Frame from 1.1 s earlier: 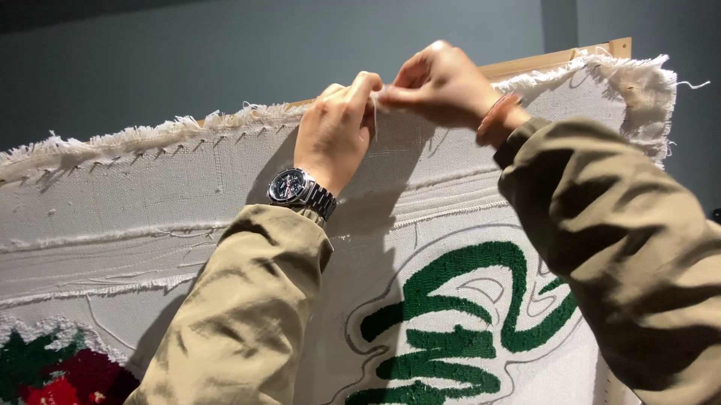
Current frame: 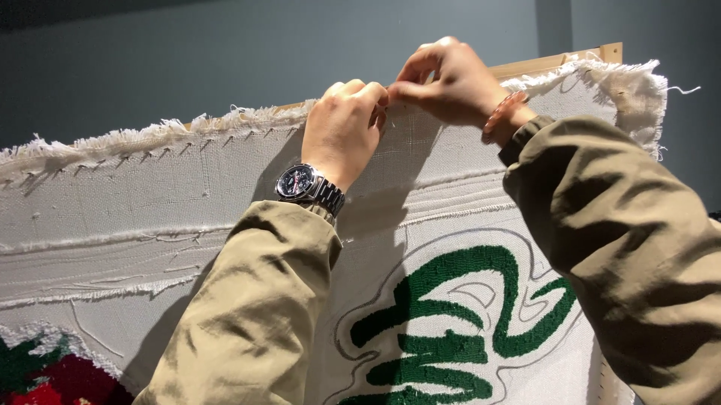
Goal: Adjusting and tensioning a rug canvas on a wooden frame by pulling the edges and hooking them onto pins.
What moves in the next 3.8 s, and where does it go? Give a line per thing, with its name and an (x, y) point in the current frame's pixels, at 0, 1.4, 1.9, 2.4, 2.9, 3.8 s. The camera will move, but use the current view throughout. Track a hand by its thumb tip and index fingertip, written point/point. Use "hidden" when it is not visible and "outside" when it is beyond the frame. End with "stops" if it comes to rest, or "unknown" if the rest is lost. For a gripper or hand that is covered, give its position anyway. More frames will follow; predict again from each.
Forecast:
white rug canvas with tufted designs: (360, 287) (365, 302) (395, 285) stops
left hand: (370, 115)/(378, 110) (399, 129)/(407, 98) (501, 255)/(501, 205) (533, 298)/(547, 262) (529, 320)/(547, 284) outside
right hand: (389, 90)/(398, 96) (453, 103)/(463, 64) (565, 306)/(603, 283) (553, 318)/(581, 287) (553, 340)/(576, 306) outside

